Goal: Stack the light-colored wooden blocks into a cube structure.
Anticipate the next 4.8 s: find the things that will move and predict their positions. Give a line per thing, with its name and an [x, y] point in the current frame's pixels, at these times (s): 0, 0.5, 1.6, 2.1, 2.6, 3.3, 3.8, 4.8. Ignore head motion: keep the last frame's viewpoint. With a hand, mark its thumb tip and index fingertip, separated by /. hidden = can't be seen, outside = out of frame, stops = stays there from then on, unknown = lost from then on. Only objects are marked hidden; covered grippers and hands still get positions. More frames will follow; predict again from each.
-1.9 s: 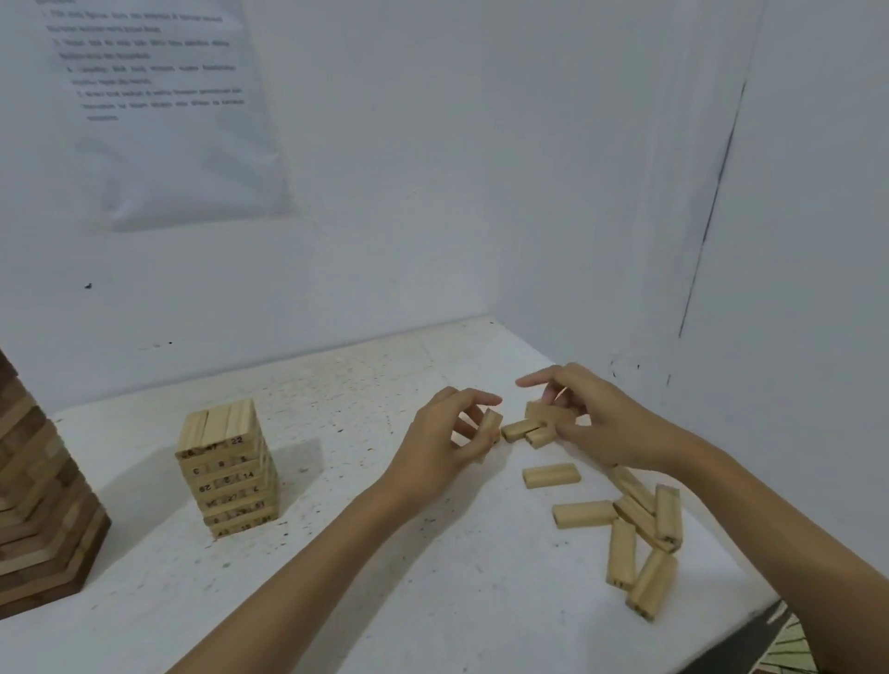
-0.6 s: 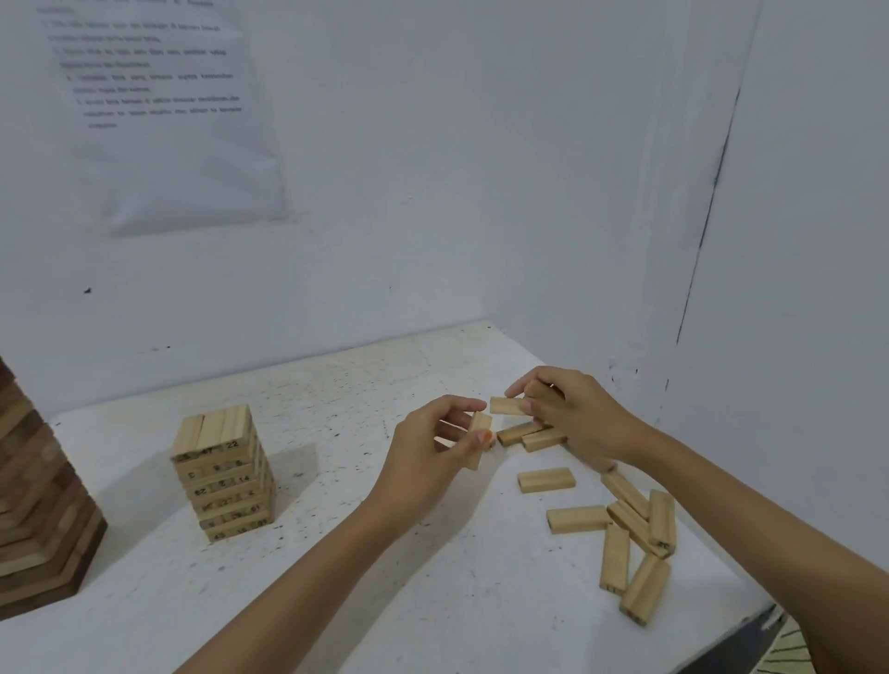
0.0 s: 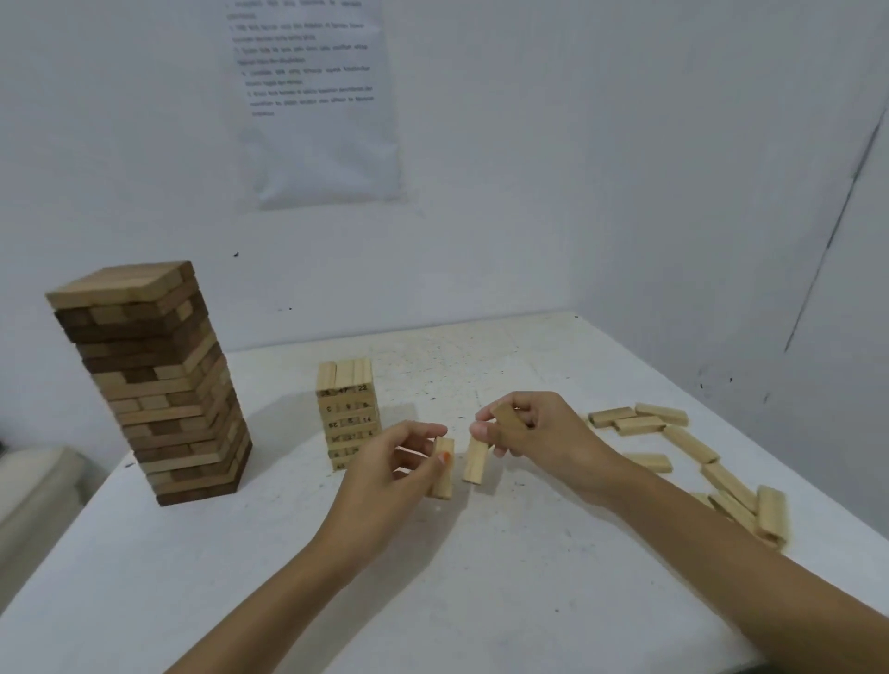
light wooden block: [442, 468] [385, 514] [395, 518] [411, 529] [422, 524] [420, 522] [418, 524] [398, 475]
light wooden block: [476, 459] [417, 512] [414, 513] [417, 511] [420, 506] [417, 504] [415, 506] [396, 459]
light wooden block: [506, 414] [433, 462] [435, 505] [418, 495] [416, 490] [414, 489] [412, 491] [392, 445]
left hand: [442, 448]/[452, 428] [387, 495]/[392, 475] [386, 501]/[390, 485] [392, 505]/[385, 474] [403, 520]/[383, 469] [402, 521]/[394, 472] [408, 514]/[399, 471] [381, 485]/[378, 459]
right hand: [469, 425]/[474, 427] [395, 477]/[402, 483] [435, 482]/[422, 461] [415, 536]/[391, 452] [433, 525]/[415, 448] [432, 520]/[420, 451] [437, 497]/[426, 457] [428, 485]/[423, 443]

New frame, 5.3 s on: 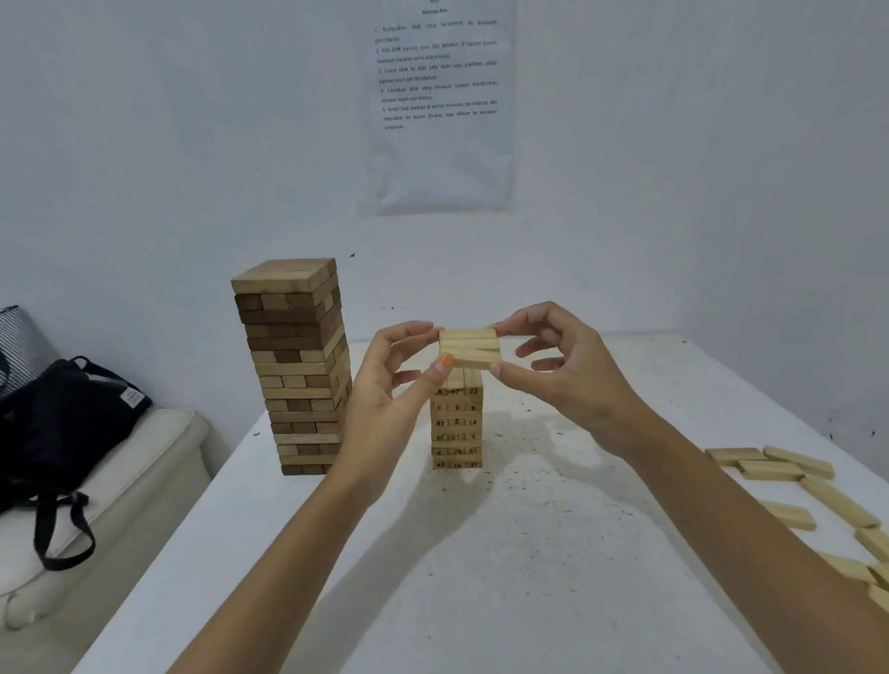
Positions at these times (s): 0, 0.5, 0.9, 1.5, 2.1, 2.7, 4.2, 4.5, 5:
light wooden block: [471, 357] [457, 371] stops
light wooden block: [469, 345] [457, 359] [456, 364] stops
light wooden block: [468, 333] [456, 350] stops
light wooden block: [847, 570] [847, 570] [847, 570] [847, 570] [847, 570] [847, 570] [847, 570] [832, 566] [823, 529]
left hand: [452, 357]/[434, 329] [440, 367]/[431, 342] [437, 373]/[431, 347] [434, 374]/[432, 352] [410, 356]/[431, 344] [430, 355]/[472, 366] [825, 547]/[848, 524] [839, 575]/[863, 567] [852, 519]/[866, 502]
right hand: [488, 366]/[503, 331] [472, 375]/[482, 345] [472, 378]/[481, 349] [472, 383]/[479, 350] [490, 356]/[451, 358] [481, 354]/[464, 354] outside outside outside

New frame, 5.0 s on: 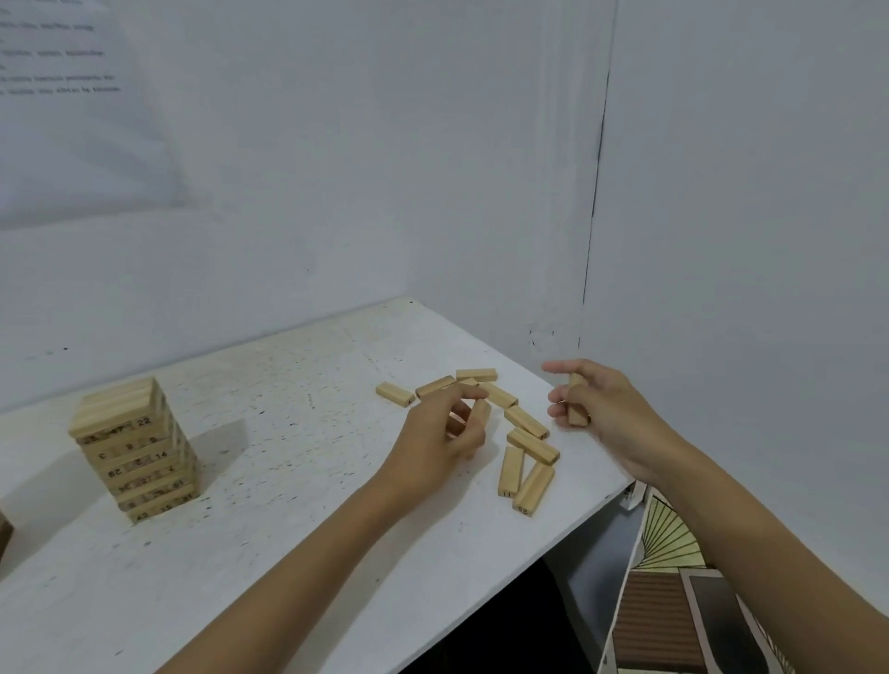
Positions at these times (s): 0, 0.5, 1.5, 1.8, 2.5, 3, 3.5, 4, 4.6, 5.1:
light wooden block: [476, 422] [462, 425] [241, 526] [235, 540] [231, 539] [229, 538] [228, 540] [224, 540] [200, 507] [89, 398]
light wooden block: [526, 421] [512, 417] [271, 505] [257, 516] [249, 520] [245, 528] [245, 530] [241, 531] [221, 497] [115, 390]
light wooden block: [578, 400] [534, 395] [352, 445] [289, 462] [282, 510] [268, 516] [268, 519] [264, 520] [246, 487] [143, 383]
left hand: [484, 408]/[492, 393] [467, 417]/[472, 398] [232, 512]/[238, 490] [224, 523]/[229, 510] [236, 564]/[231, 499] [241, 558]/[233, 494] [241, 561]/[234, 497] [238, 566]/[226, 503] [209, 532]/[194, 479] [89, 423]/[93, 382]
right hand: [561, 394]/[541, 370] [494, 409]/[499, 391] [259, 490]/[264, 481] [241, 487]/[254, 478] [283, 553]/[240, 494] [250, 561]/[239, 501] [253, 557]/[239, 504] [248, 559]/[226, 513] [242, 525]/[208, 486] [127, 413]/[108, 382]

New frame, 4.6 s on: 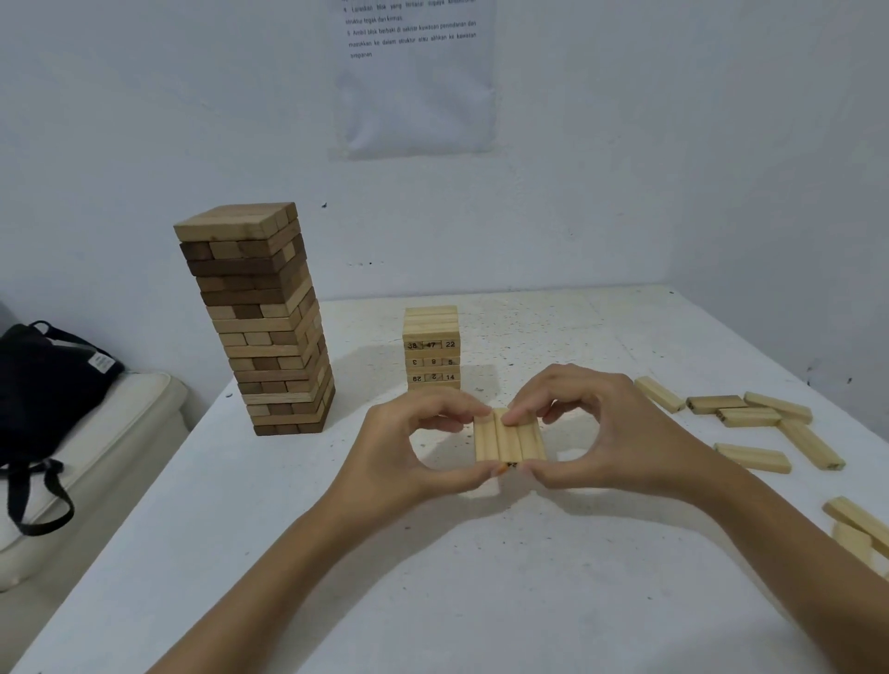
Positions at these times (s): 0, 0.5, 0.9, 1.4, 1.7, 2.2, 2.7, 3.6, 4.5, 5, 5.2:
light wooden block: [486, 438] [434, 313] [417, 309] [414, 317] stops
light wooden block: [508, 438] [456, 312] [436, 308] [432, 315] stops
light wooden block: [531, 438] [477, 313] [454, 307] [451, 315] stops
light wooden block: [753, 457] [753, 457] [753, 457] [753, 457] [753, 457] [753, 457] [753, 457] [753, 457] [779, 481] [794, 495] [802, 516]
light wooden block: [858, 521] [858, 521] [858, 521] [858, 521] [858, 521] [858, 521] [858, 521] [858, 521] outside outside outside
left hand: [499, 466]/[491, 413] [446, 336]/[445, 301] [430, 320]/[430, 297] [425, 325]/[426, 303] [410, 290]/[415, 277] [366, 268]/[390, 276] [376, 268]/[403, 284] [475, 299]/[473, 252] [789, 472]/[801, 457] [801, 472]/[826, 468] [812, 489]/[838, 485]
right hand: [523, 472]/[504, 424] [460, 335]/[451, 304] [436, 322]/[431, 300] [431, 328]/[426, 308] [447, 297]/[431, 285] [467, 284]/[460, 289] [449, 286]/[437, 299] [518, 313]/[522, 270] [836, 501]/[838, 473] outside outside

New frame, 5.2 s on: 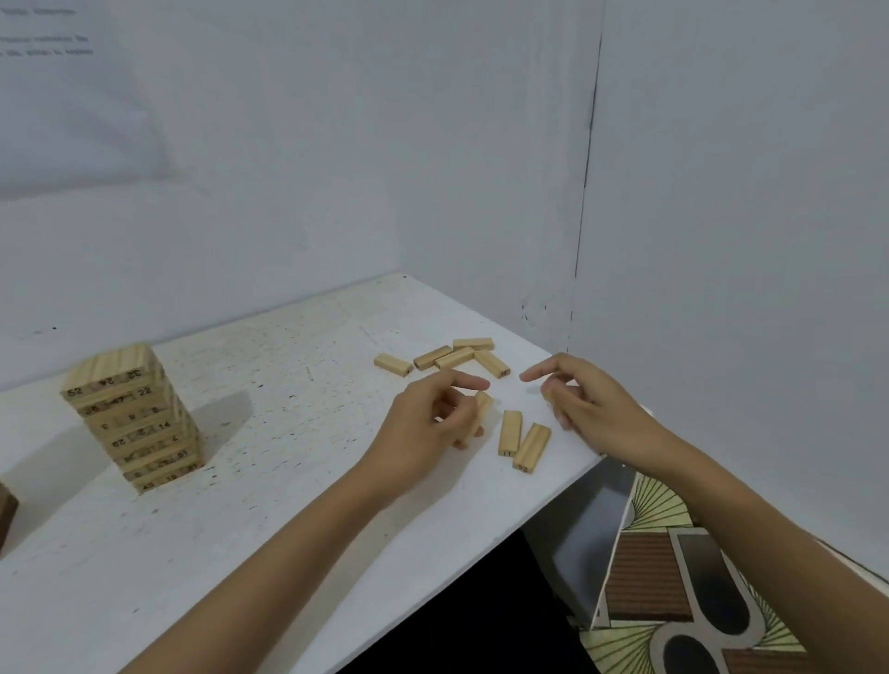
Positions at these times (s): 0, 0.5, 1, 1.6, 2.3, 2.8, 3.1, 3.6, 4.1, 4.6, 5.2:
light wooden block: [474, 418] [466, 432] [379, 436] [241, 494] [241, 495] [250, 491] [253, 492] [279, 487] stops
light wooden block: [560, 400] [569, 416] [440, 393] [278, 428] [285, 448] [270, 469] [262, 463] stops
light wooden block: [532, 447] [535, 443] [413, 428] [275, 474] stops
left hand: [474, 397]/[488, 387] [477, 409]/[482, 398] [370, 419]/[386, 402] [231, 477]/[238, 461] [222, 485]/[224, 470] [239, 482]/[237, 463] [239, 486]/[224, 459] [262, 498]/[237, 450] [272, 495]/[235, 439] [272, 487]/[236, 439] [259, 502]/[264, 478]
right hand: [543, 376]/[521, 380] [514, 464]/[512, 399] [401, 452]/[394, 381] [263, 501]/[241, 418] [303, 447]/[278, 420] [280, 465]/[270, 424] [255, 511]/[242, 435] [295, 487]/[272, 425] [286, 487]/[271, 428] [287, 480]/[277, 425] [302, 480]/[285, 462]

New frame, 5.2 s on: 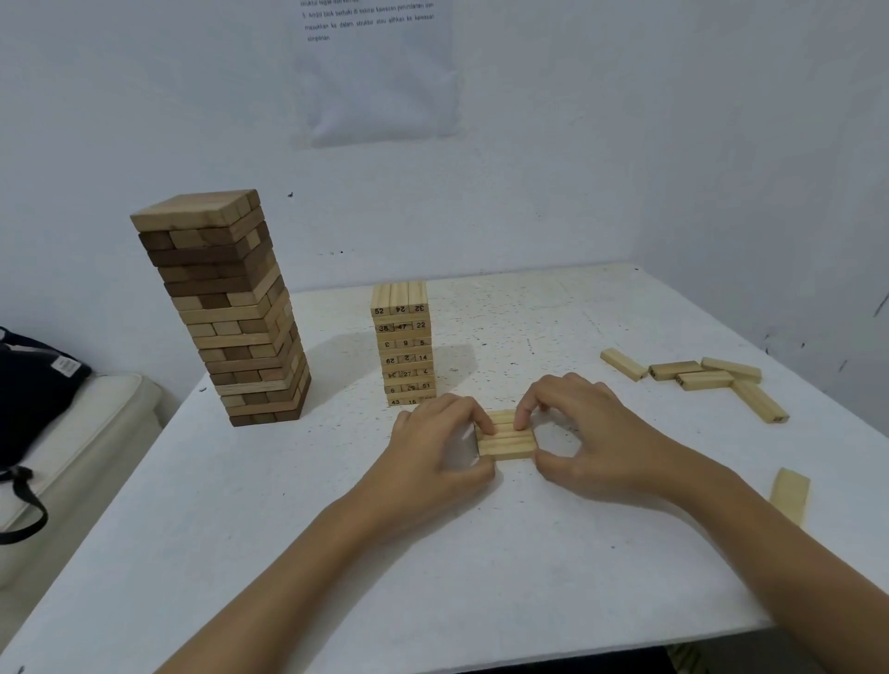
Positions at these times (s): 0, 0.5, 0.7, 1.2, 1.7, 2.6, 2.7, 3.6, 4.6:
light wooden block: [507, 449] [512, 433] [510, 404] [430, 277] [399, 288] stops
light wooden block: [503, 418] [505, 405] [502, 379] [426, 255] [399, 268] [396, 275] stops
light wooden block: [506, 434] [509, 419] [506, 390] [427, 265] [399, 277] stops
left hand: [495, 456]/[497, 435] [496, 445]/[490, 419] [491, 414]/[485, 388] [403, 289]/[379, 239] [375, 292]/[364, 249] [363, 279]/[358, 248] [341, 260]/[341, 241] [368, 257]/[416, 282] [552, 335]/[556, 294]
right hand: [528, 450]/[518, 427] [543, 445]/[519, 409] [535, 412]/[521, 381] [457, 288]/[461, 234] [417, 292]/[429, 250] [420, 295]/[425, 259] [434, 277]/[431, 252] [424, 265]/[387, 284] [606, 352]/[571, 325]

